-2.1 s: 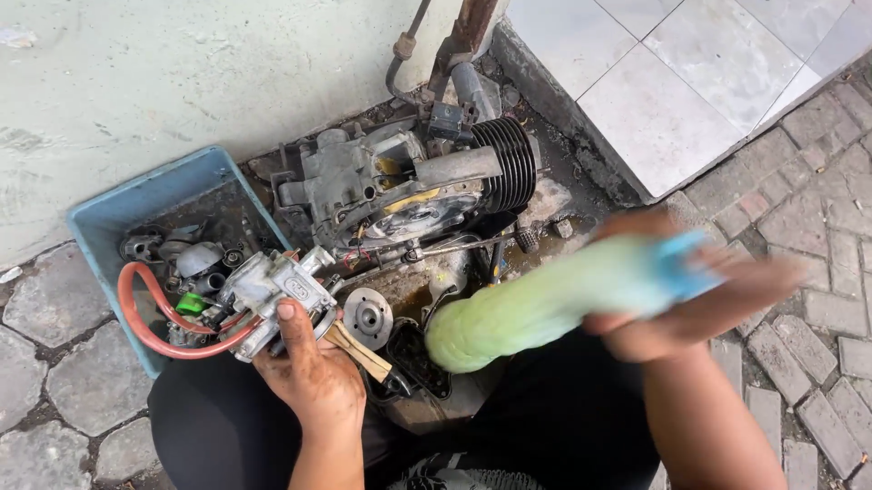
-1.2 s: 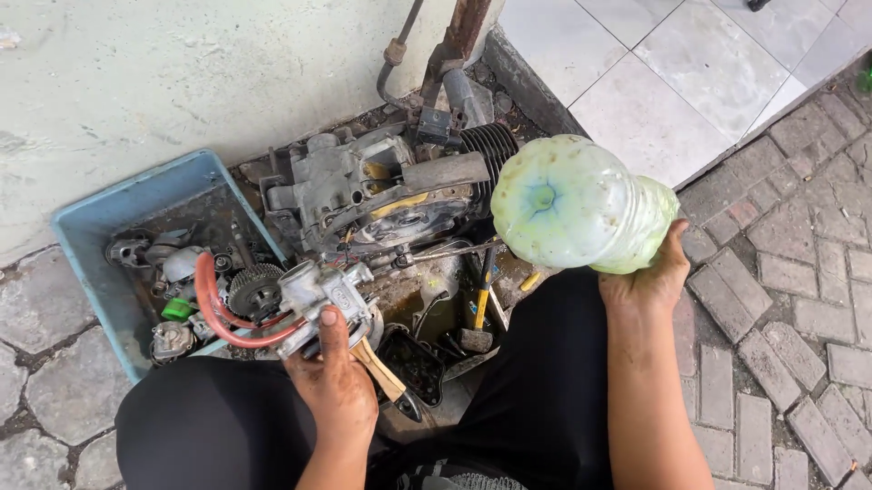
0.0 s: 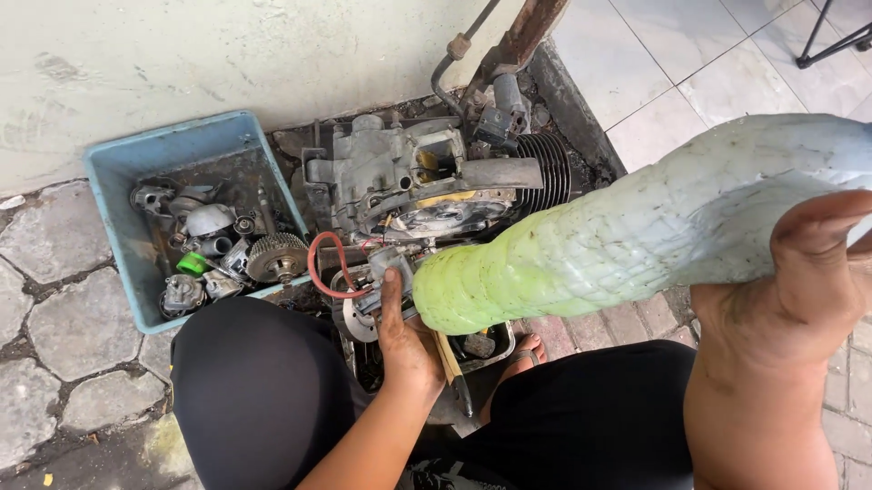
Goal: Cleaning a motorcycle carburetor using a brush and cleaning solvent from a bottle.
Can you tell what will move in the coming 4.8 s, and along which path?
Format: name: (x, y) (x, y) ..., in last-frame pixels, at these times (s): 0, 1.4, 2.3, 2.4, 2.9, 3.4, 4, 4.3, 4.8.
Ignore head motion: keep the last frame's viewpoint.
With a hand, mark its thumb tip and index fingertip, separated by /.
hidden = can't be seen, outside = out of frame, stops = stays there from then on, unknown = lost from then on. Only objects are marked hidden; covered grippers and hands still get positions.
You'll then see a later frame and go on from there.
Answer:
plastic bottle of green liquid with blue cap: (647, 231) (618, 208) (512, 283) (511, 283) (506, 281) (513, 285) (518, 276) stops
metal carburetor with red hose: (388, 279) (384, 280) (382, 306) (386, 307) (374, 306) (377, 308) (376, 311) (385, 309) (393, 309)
wooden paintbrush with black handle tip: (451, 365) (424, 361) (415, 368) (418, 371) (409, 364) (411, 366) (408, 365) (417, 369) (419, 373)
left hand: (389, 276)/(399, 263) (373, 290)/(352, 307) (389, 330)/(350, 329) (392, 329)/(353, 329) (374, 308)/(342, 322) (368, 314)/(335, 326) (359, 316)/(335, 330) (383, 322)/(355, 323) (408, 314)/(353, 313)
right hand: (842, 206)/(852, 145) (549, 312)/(517, 247) (527, 309)/(507, 276) (527, 306)/(508, 274) (522, 303)/(507, 275) (532, 305)/(515, 279) (534, 300)/(524, 278) (532, 301)/(516, 275) (531, 296)/(515, 265)

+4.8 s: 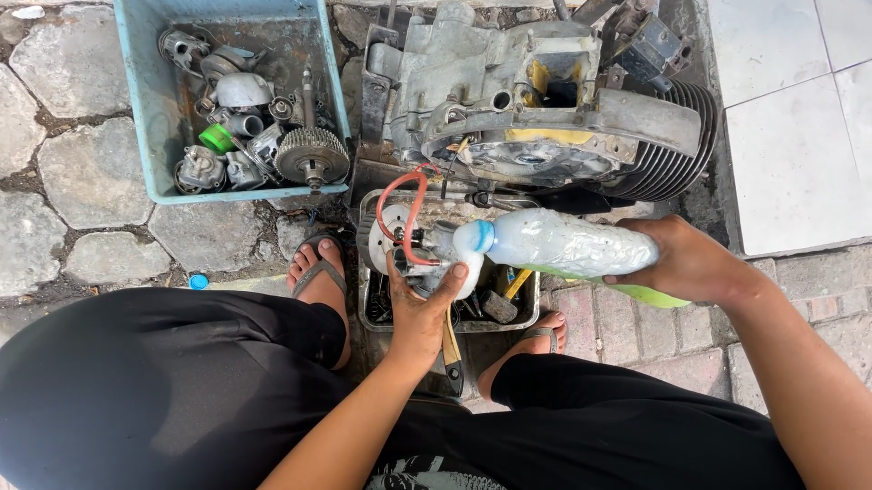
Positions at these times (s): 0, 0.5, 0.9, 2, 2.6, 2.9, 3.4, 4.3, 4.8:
plastic bottle of green liquid with blue cap: (599, 252) (599, 249) (602, 252) (606, 254) (635, 253) (639, 266) (623, 283) (617, 264) (617, 260)
metal carburetor with red hose: (437, 259) (435, 260) (434, 263) (432, 261) (419, 267) (389, 284) (413, 278) (409, 262) (417, 248)
wooden paintbrush with black handle tip: (450, 340) (448, 345) (449, 345) (440, 346) (368, 403) (353, 206) (408, 207) hidden hidden
left hand: (457, 271)/(388, 248) (457, 274)/(389, 252) (452, 272)/(389, 252) (427, 270)/(417, 244) (452, 296)/(401, 241) (361, 302)/(389, 247) (377, 293)/(430, 237) (385, 292)/(429, 214) (397, 281)/(438, 196)
right hand: (609, 288)/(598, 245) (610, 289)/(599, 239) (612, 288)/(608, 250) (620, 289)/(611, 248) (654, 295)/(644, 238) (660, 307)/(648, 260) (648, 314)/(638, 265) (636, 298)/(638, 265) (636, 298)/(633, 252)

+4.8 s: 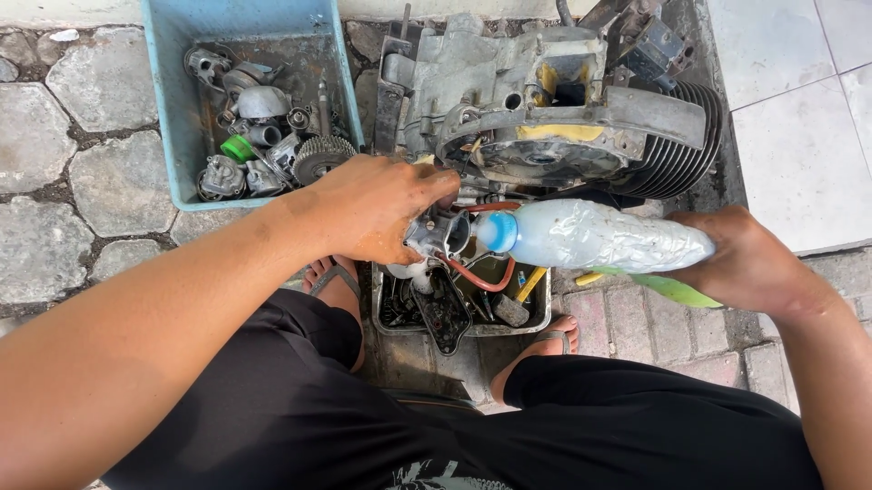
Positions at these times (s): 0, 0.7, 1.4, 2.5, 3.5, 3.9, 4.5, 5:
plastic bottle of green liquid with blue cap: (631, 245) (627, 247) (624, 247) (634, 243) outside (746, 163) (711, 183) (711, 183)
metal carburetor with red hose: (436, 234) (439, 238) (439, 239) (445, 226) (501, 248) (514, 257) (553, 233) (602, 84)
wooden paintbrush with black handle tip: hidden hidden hidden hidden hidden hidden (426, 332) (508, 286)
left hand: (417, 265)/(456, 184) (430, 271)/(456, 191) (430, 271)/(453, 202) (436, 265)/(446, 198) (493, 309)/(514, 227) (511, 306)/(519, 234) (570, 313)/(568, 218) (585, 125)/(619, 81)
right hand: (650, 282)/(646, 236) (644, 282)/(641, 234) (646, 281)/(638, 234) (654, 279)/(648, 236) (818, 186)/outside (690, 176)/(719, 185) (685, 216)/(729, 203) (621, 368)/(616, 316)

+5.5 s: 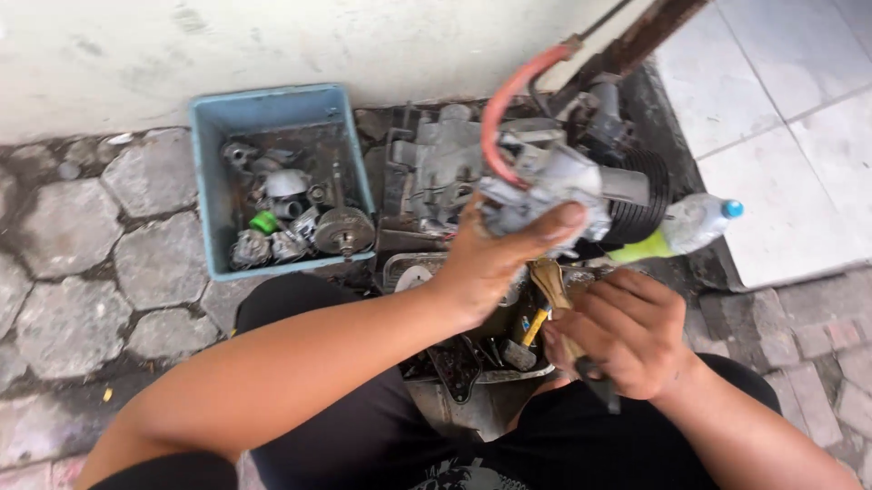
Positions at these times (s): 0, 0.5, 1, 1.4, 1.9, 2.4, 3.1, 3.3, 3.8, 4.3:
metal carburetor with red hose: (545, 195) (529, 233) (548, 249) (544, 245) (527, 226) (525, 204) (518, 199) (514, 195) (534, 189) (580, 232)
wooden paintbrush with black handle tip: (565, 313) (718, 350) (721, 350) (735, 337) (688, 341) (601, 325) (615, 316) (670, 295) (694, 312) (761, 281)
left hand: (570, 225)/(567, 176) (524, 254)/(476, 213) (567, 259)/(542, 222) (550, 247)/(545, 228) (507, 246)/(517, 216) (522, 274)/(522, 218) (508, 230)/(524, 204) (504, 191)/(531, 193) (509, 201)/(540, 186) (581, 275)/(597, 232)
right hand: (552, 331)/(561, 324) (777, 381)/(813, 371) (732, 375)/(731, 372) (756, 376)/(791, 364) (699, 369)/(685, 353) (634, 383)/(615, 354) (628, 341)/(613, 327) (714, 321)/(692, 302) (729, 348)/(707, 337) (802, 299)/(785, 288)

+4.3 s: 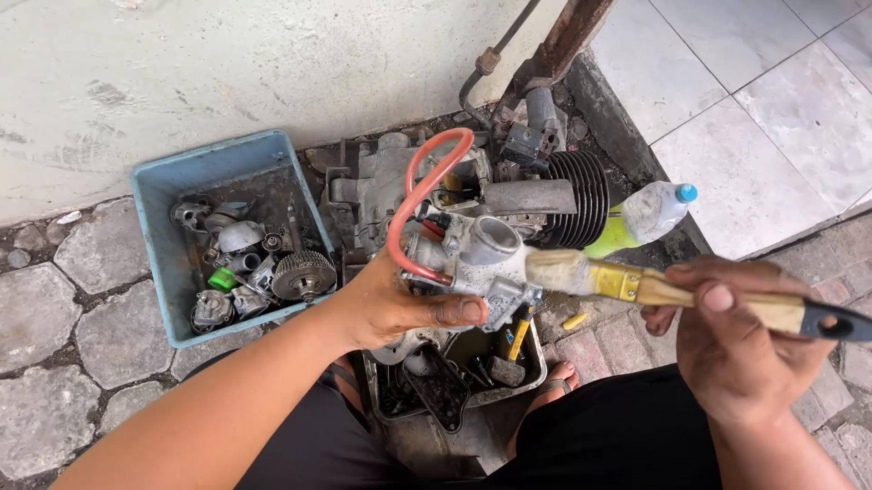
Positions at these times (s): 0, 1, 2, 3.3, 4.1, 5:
metal carburetor with red hose: (474, 265) (469, 270) (474, 327) (470, 316) (473, 321) (468, 326)
wooden paintbrush with black handle tip: (668, 290) (624, 337) (648, 299) (628, 331) (593, 372) (557, 347)
left hand: (476, 314)/(498, 261) (500, 317)/(489, 239) (486, 367)/(496, 295) (490, 353)/(490, 279) (475, 349)/(466, 285) (471, 357)/(464, 287)
right hand: (708, 305)/(692, 295) (616, 347)/(611, 328) (671, 301)/(664, 298) (623, 326)/(608, 322) (582, 363)/(568, 346) (554, 350)/(538, 340)

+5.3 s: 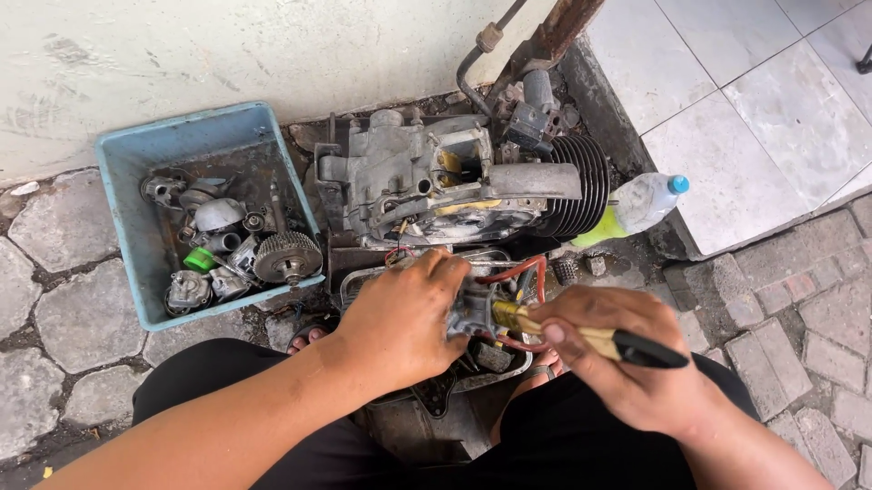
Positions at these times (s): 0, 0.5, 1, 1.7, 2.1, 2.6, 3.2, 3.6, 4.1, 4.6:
metal carburetor with red hose: (467, 308) (482, 306) (474, 315) (472, 310) (472, 312) (478, 319) (477, 303) (479, 293) stops
wooden paintbrush with black handle tip: (570, 331) (647, 295) (581, 336) (576, 334) (562, 335) (605, 348) (640, 313) (627, 323) (635, 317) (654, 312)
left hand: (468, 340)/(462, 272) (507, 352)/(499, 279) (481, 354)/(497, 281) (475, 346)/(497, 272) (482, 347)/(496, 271) (483, 356)/(499, 288) (489, 345)/(499, 269) (486, 332)/(494, 247) (494, 342)/(505, 248) (503, 337)/(510, 244)
right hand: (554, 338)/(538, 323) (672, 283)/(653, 282) (579, 342)/(565, 329) (552, 344)/(544, 336) (540, 344)/(523, 331) (577, 348)/(574, 350) (616, 326)/(631, 325) (652, 319)/(643, 328) (669, 308)/(652, 309) (703, 311)/(707, 308)

